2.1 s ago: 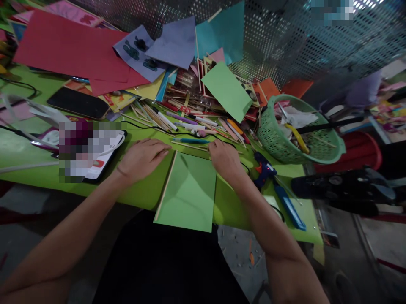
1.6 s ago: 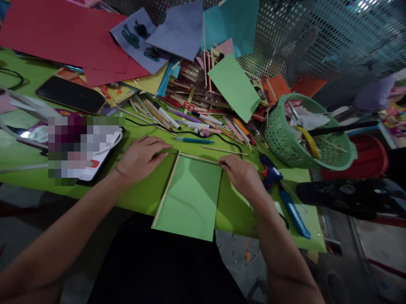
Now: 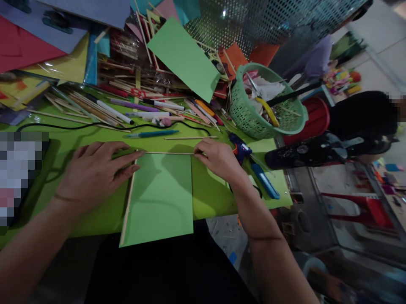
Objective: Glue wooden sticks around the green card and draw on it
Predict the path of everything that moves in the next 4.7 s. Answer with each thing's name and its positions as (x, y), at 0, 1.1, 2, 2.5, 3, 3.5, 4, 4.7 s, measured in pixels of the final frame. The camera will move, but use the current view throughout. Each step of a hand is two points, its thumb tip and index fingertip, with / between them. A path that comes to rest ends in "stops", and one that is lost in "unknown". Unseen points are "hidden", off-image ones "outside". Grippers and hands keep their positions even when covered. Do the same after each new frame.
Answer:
thin wooden stick: (169, 153) (165, 155) (196, 151) (184, 145) (137, 89) (150, 92) (132, 82) (132, 82)
thin wooden stick: (190, 138) (190, 138) (190, 138) (190, 138) (190, 138) (190, 138) (190, 138) (178, 139)
left hand: (135, 165)/(140, 153) (127, 159)/(133, 144) (186, 151)/(184, 151) (173, 143)/(173, 146) (138, 102)/(138, 103) (137, 103)/(136, 100) (127, 95)/(129, 96) (127, 95)/(127, 96)
right hand: (199, 153)/(196, 156) (195, 155)/(194, 157) (196, 151)/(192, 150) (194, 146)/(193, 147) (248, 126)/(246, 123) (266, 161)/(264, 161) (209, 123)/(206, 123) (196, 139)/(190, 136)

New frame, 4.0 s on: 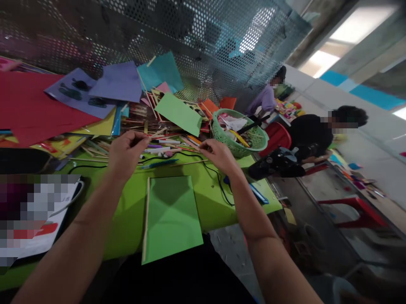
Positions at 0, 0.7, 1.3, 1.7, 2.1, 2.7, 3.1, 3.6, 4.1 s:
thin wooden stick: (156, 134) (156, 135) (158, 136) (158, 136) (160, 136) (157, 133) (155, 131) (149, 129) (152, 130)
thin wooden stick: (185, 164) (180, 166) (176, 164) (179, 163) stops
blue utility knife: (258, 193) (258, 193) (258, 193) (258, 193) (258, 193) (258, 193) (258, 193) (258, 193) (250, 182)
left hand: (149, 141)/(148, 141) (149, 140)/(148, 141) (150, 142)/(148, 142) (151, 142)/(148, 142) (153, 142)/(151, 144) (149, 140)/(147, 139) (148, 138)/(146, 137) (143, 137)/(141, 136) (147, 138)/(145, 136)
right hand: (201, 151)/(199, 151) (193, 164)/(188, 162) (189, 161)/(184, 161) (198, 149)/(195, 146) unknown

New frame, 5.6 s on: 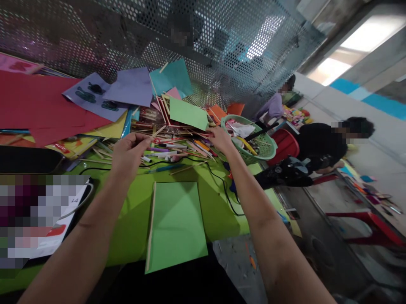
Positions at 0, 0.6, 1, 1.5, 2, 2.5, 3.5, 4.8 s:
thin wooden stick: (157, 132) (176, 155) (174, 145) (181, 149) (184, 150) (180, 152) stops
orange-handled cutters: hidden (202, 142) (202, 134) (188, 142) (206, 147) (190, 162) (189, 161) (196, 153)
left hand: (152, 140)/(150, 142) (171, 158)/(167, 160) (169, 151)/(165, 154) (177, 156)/(172, 159) (181, 156)/(174, 158) (180, 154)/(175, 156) (176, 157)/(176, 158) (170, 159)/(173, 147)
right hand: (211, 138)/(205, 131) (201, 144)/(201, 144) (208, 141)/(205, 138) (187, 165)/(188, 153) (194, 163)/(187, 149) (183, 173)/(182, 159) (182, 172)/(181, 165) (190, 148)/(186, 144)

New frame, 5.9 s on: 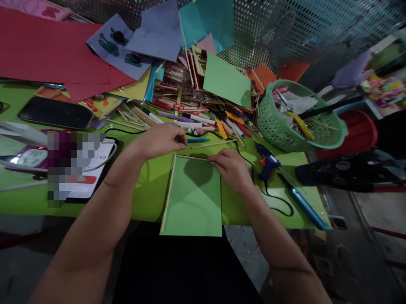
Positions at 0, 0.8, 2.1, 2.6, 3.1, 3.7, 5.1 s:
green card with a stick along its edge: (193, 195) (193, 195) (193, 195) (193, 195) (193, 195) (193, 195) (199, 183)
thin wooden stick: (195, 157) (199, 153) (195, 157) (201, 158) (201, 157) (202, 151) hidden
left hand: (181, 146)/(183, 146) (179, 150)/(182, 149) (180, 150)/(180, 152) (180, 152)/(180, 153) (181, 153)/(180, 153) (181, 139)/(177, 140) unknown
right hand: (212, 160)/(207, 161) (217, 157)/(212, 156) (214, 159)/(212, 160) (220, 155)/(217, 157) (220, 158)/(217, 161) (224, 154)/(221, 156) (227, 155)/(234, 153)

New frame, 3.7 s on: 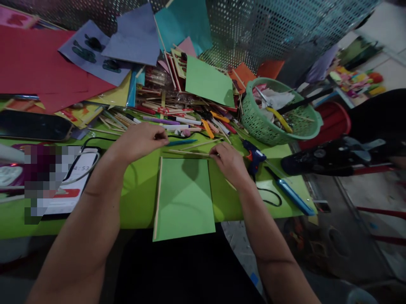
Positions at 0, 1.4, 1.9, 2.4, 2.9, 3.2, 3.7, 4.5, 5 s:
green card with a stick along its edge: (184, 197) (187, 184) (191, 178) (192, 180) (194, 178) (190, 182) (172, 179) (163, 184) (163, 184)
blue hot glue gun: (254, 156) (254, 156) (257, 156) (257, 154) (282, 146) (298, 145) (329, 165) (240, 170) (238, 173)
right hand: (212, 154)/(209, 156) (213, 155)/(220, 152) (263, 161)/(264, 168) (260, 164)/(263, 167) (277, 169)/(269, 152) (280, 163)/(271, 148) (316, 178)/(298, 166) (239, 181)/(235, 178) (237, 182)/(233, 179)

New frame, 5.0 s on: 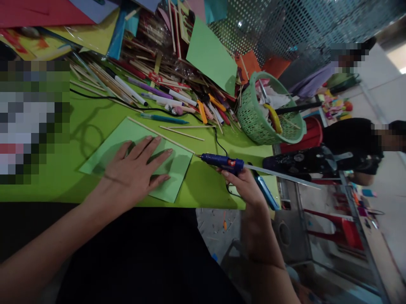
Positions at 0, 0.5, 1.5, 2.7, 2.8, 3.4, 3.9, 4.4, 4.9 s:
left hand: (167, 171)/(174, 151) (163, 164)/(170, 151) stops

